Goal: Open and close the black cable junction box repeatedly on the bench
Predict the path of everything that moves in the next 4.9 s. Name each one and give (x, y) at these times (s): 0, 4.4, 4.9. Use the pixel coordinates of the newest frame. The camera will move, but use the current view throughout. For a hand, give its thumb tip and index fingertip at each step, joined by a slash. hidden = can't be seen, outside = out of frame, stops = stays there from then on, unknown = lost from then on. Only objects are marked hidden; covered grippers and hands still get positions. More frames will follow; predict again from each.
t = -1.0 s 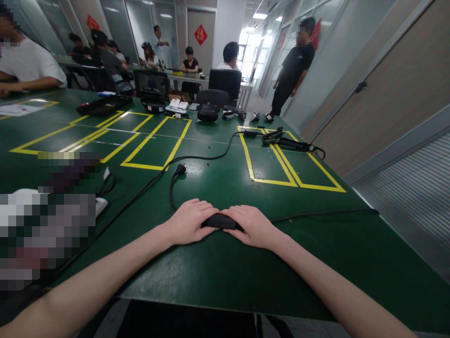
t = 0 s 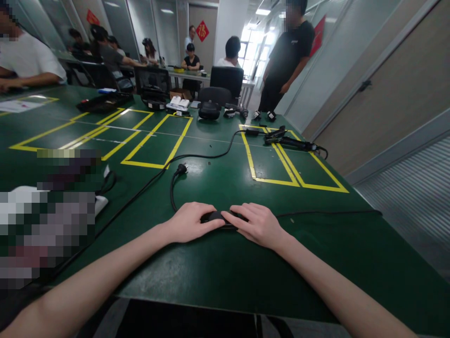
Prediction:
black power cord with inline circuit board: (219, 220) (319, 185) (235, 209)
black junction box lid: (217, 217) (320, 182) (233, 197)
black junction box base: (224, 225) (309, 187) (230, 219)
left hand: (224, 221)/(215, 222) (214, 224)/(217, 224) (216, 223)/(219, 220)
right hand: (233, 224)/(223, 214) (314, 188)/(319, 187) (237, 219)/(235, 209)

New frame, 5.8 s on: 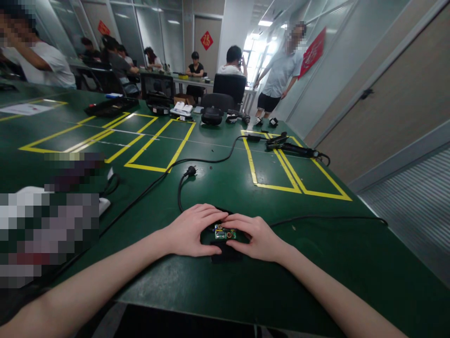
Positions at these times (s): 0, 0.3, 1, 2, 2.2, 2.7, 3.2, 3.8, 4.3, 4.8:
black power cord with inline circuit board: (224, 232) (224, 231) (223, 224) (223, 221) (222, 220) (222, 222) (222, 222) (221, 218) (221, 216) (222, 213)
black junction box lid: (224, 212) (223, 210) (222, 209) (221, 205) stops
black junction box base: (226, 255) (226, 253) (224, 242) (224, 241) stops
left hand: (220, 254)/(230, 217) (220, 250)/(229, 215) (214, 227)/(220, 218) (208, 223)/(210, 221) (209, 224)/(214, 214) (213, 234)/(216, 213) (213, 227)/(216, 211) (211, 233)/(216, 203) (212, 232)/(216, 202) (207, 213)/(206, 212)
right hand: (228, 243)/(219, 230) (228, 239)/(220, 223) (234, 227)/(225, 215) (238, 219)/(239, 221) (238, 219)/(239, 222) (232, 233)/(227, 212) (232, 230)/(228, 212) (232, 236)/(229, 207) (232, 238)/(230, 203) (242, 214)/(244, 218)

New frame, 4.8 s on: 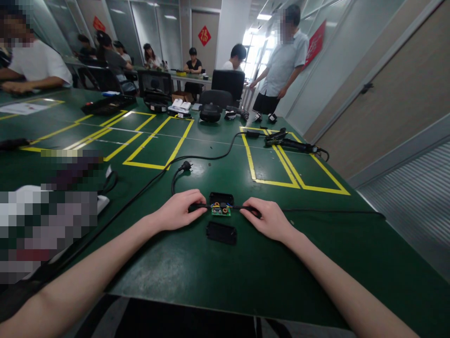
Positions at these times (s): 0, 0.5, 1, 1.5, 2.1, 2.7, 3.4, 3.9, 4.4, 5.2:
black power cord with inline circuit board: (221, 209) (222, 228) (221, 220) stops
black junction box lid: (222, 198) (222, 198) (222, 198) (222, 198) (222, 198) (222, 198) (223, 204) (223, 204) (222, 207) (222, 218)
left hand: (206, 209)/(205, 209) (207, 221)/(203, 225) (204, 218)/(204, 219) (206, 218)/(205, 220) (209, 215)/(201, 223) (212, 216)/(204, 221) (210, 216)/(217, 210) (209, 216)/(219, 197) (209, 216)/(219, 202) (210, 229)/(216, 219)
right hand: (240, 210)/(243, 214) (240, 221)/(248, 233) (239, 218)/(238, 222) (237, 218)/(236, 224) (234, 215)/(236, 224) (233, 215)/(238, 224) (235, 213)/(227, 212) (234, 212)/(225, 200) (234, 211)/(226, 203) (231, 229)/(228, 223)

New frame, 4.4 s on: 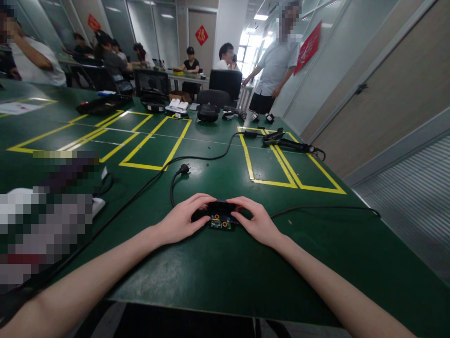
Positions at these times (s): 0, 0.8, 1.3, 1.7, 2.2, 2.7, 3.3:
black junction box lid: (221, 207) (221, 219) (221, 220) (221, 220) (220, 225) stops
left hand: (207, 217)/(217, 203) (208, 230)/(214, 220) (207, 231)/(215, 219) (209, 231)/(213, 224) (209, 231)/(215, 223) (216, 232)/(212, 227) (220, 234)/(222, 219)
right hand: (233, 212)/(224, 204) (229, 230)/(227, 224) (231, 232)/(229, 226) (231, 233)/(231, 230) (226, 236)/(218, 222) stops

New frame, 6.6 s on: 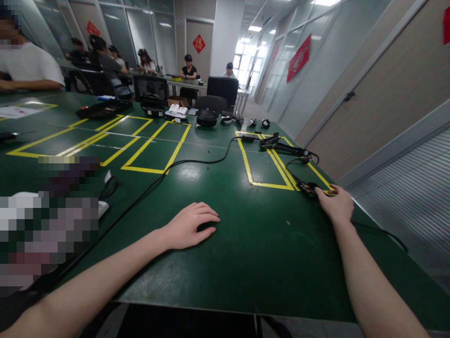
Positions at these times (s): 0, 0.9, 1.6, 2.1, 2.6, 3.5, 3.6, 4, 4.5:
left hand: (214, 229)/(222, 222) (214, 229)/(217, 229) (214, 232)/(218, 231) (215, 232)/(218, 232) (215, 233)/(218, 232) (217, 236)/(223, 216) (216, 237)/(223, 213) (216, 234)/(220, 214) (211, 220)/(211, 218)

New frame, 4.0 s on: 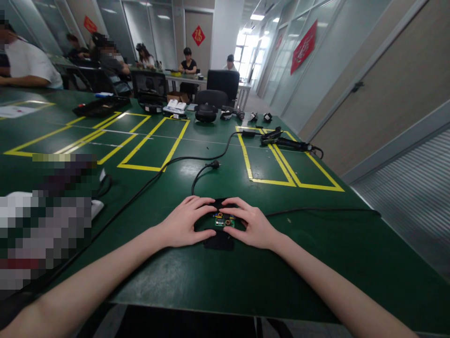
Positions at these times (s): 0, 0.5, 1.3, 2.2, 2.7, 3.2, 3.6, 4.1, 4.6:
black power cord with inline circuit board: (224, 221) (221, 218) (221, 214) (222, 213) (222, 212) (222, 211) (222, 209) (225, 205) (225, 215)
black junction box base: (219, 241) (220, 233) (222, 230) (223, 229) (223, 227) stops
left hand: (213, 233)/(217, 212) (208, 218)/(209, 216) (210, 221)/(212, 201) (212, 222)/(212, 200) (213, 220)/(213, 201) (213, 218)/(212, 201) (210, 213)/(210, 201) (205, 203)/(205, 205) (205, 211)/(205, 214)
right hand: (224, 229)/(216, 214) (227, 224)/(218, 216) (233, 227)/(223, 206) (231, 228)/(224, 204) (236, 224)/(228, 202) (237, 223)/(228, 202) (242, 212)/(241, 210) (245, 203)/(246, 208) (245, 211)/(250, 220)

